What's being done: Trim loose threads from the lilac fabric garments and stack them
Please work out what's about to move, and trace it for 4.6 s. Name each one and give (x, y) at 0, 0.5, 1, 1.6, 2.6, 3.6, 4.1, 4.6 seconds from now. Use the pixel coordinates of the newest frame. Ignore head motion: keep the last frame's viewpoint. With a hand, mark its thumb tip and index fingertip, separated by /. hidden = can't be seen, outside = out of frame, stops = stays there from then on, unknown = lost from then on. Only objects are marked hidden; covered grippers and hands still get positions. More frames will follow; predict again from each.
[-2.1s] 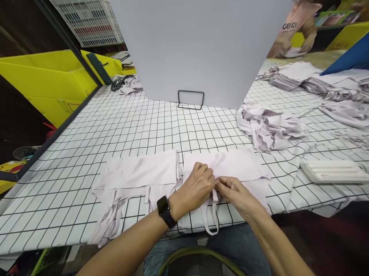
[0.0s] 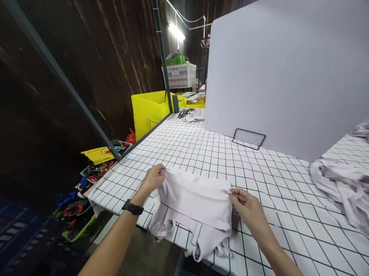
lilac strappy garment: (195, 207) (197, 200) (200, 193) stops
lilac strappy garment: hidden hidden (343, 179) outside outside outside hidden outside
right hand: (230, 193)/(228, 194) (287, 185)/(282, 183) (354, 174)/(350, 184) outside outside outside unknown

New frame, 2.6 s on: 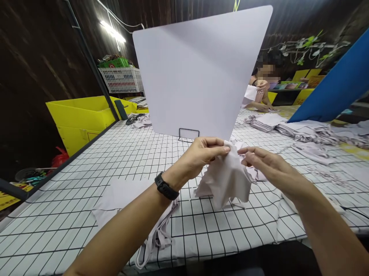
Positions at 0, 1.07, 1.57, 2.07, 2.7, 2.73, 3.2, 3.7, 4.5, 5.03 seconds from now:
lilac strappy garment: (226, 178) (225, 185) hidden (237, 241) (212, 204) (212, 204) (214, 205) (210, 204) (214, 203) (212, 200)
left hand: (235, 151)/(229, 154) (197, 148)/(188, 156) (191, 263)/(214, 275) (186, 204)/(188, 197) (243, 221)/(246, 208) (250, 226)/(250, 211) (268, 231)/(255, 206) (262, 227)/(255, 205) (245, 230)/(252, 232) (232, 208)/(234, 212)
right hand: (243, 151)/(236, 154) (267, 185)/(272, 194) unknown

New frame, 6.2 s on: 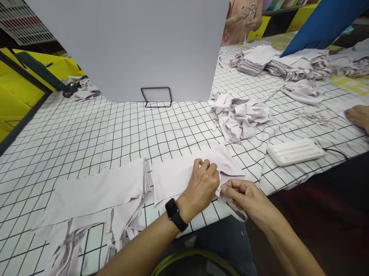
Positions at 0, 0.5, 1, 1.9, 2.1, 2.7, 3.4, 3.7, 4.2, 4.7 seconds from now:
lilac strappy garment: (190, 176) (197, 185) (193, 189) (189, 194) (188, 198) (190, 186) (197, 177) stops
orange-handled thread snips: hidden hidden hidden outside outside (211, 251) (203, 222) (197, 209) (194, 206) hidden
left hand: (213, 177)/(215, 185) (177, 193)/(183, 188) (180, 217)/(179, 202) (178, 216)/(178, 206) (193, 255)/(198, 250) (194, 239)/(196, 249) (181, 192)/(184, 194) (183, 187)/(185, 193) (184, 188)/(185, 197) (186, 194)/(184, 202)
right hand: (219, 184)/(230, 196) (198, 241)/(197, 238) outside outside outside/(211, 253) (202, 247)/(199, 252) (192, 201)/(198, 215) (186, 191)/(196, 204) (183, 187)/(193, 199) (182, 194)/(195, 203)

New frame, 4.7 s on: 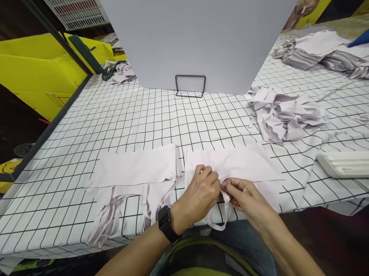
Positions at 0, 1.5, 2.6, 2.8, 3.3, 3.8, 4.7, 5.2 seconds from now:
lilac strappy garment: (232, 170) hidden hidden hidden (85, 209) (140, 172) (108, 189) (108, 189)
lilac strappy garment: hidden hidden hidden hidden hidden hidden (244, 122) (225, 138)
left hand: (218, 185)/(215, 193) (192, 157)/(189, 157) unknown
right hand: (216, 185)/(228, 195) (309, 152)/(302, 143) unknown

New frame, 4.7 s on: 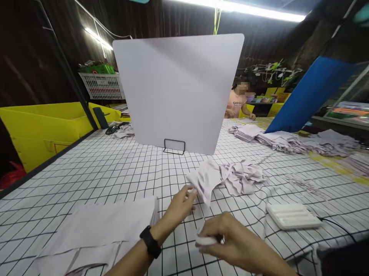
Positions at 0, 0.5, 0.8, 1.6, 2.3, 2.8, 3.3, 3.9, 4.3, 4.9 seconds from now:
lilac strappy garment: (206, 179) (200, 191) (198, 199) (203, 203) (206, 200) (191, 200) (186, 199) (187, 199) (178, 194) (185, 213)
left hand: (196, 193)/(195, 191) (180, 193)/(181, 190) (174, 211)/(176, 212) (189, 199)/(180, 209) (195, 204)/(196, 204) (182, 188)/(182, 192) (169, 187)/(169, 181) (180, 186)/(179, 188) (167, 170)/(165, 175) (185, 220)/(179, 223)
right hand: (201, 251)/(203, 252) (213, 184)/(215, 184) (218, 196)/(218, 199) (213, 196)/(214, 203) (217, 195)/(220, 199) (202, 212)/(196, 216) (199, 194)/(199, 193) (192, 196)/(191, 196) (187, 198)/(186, 202) (186, 201)/(188, 206)

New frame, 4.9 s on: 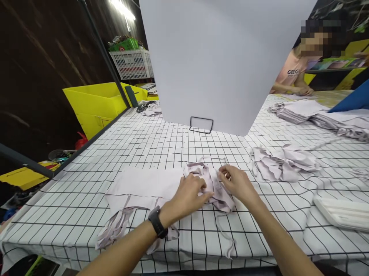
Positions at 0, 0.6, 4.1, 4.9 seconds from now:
lilac strappy garment: (212, 186) (225, 186) outside (232, 214)
left hand: (212, 192)/(206, 193) (233, 190)/(226, 187) (208, 271)/outside (260, 218)/(263, 206)
right hand: (214, 176)/(215, 181) (239, 171)/(241, 174) outside (315, 237)/(311, 230)

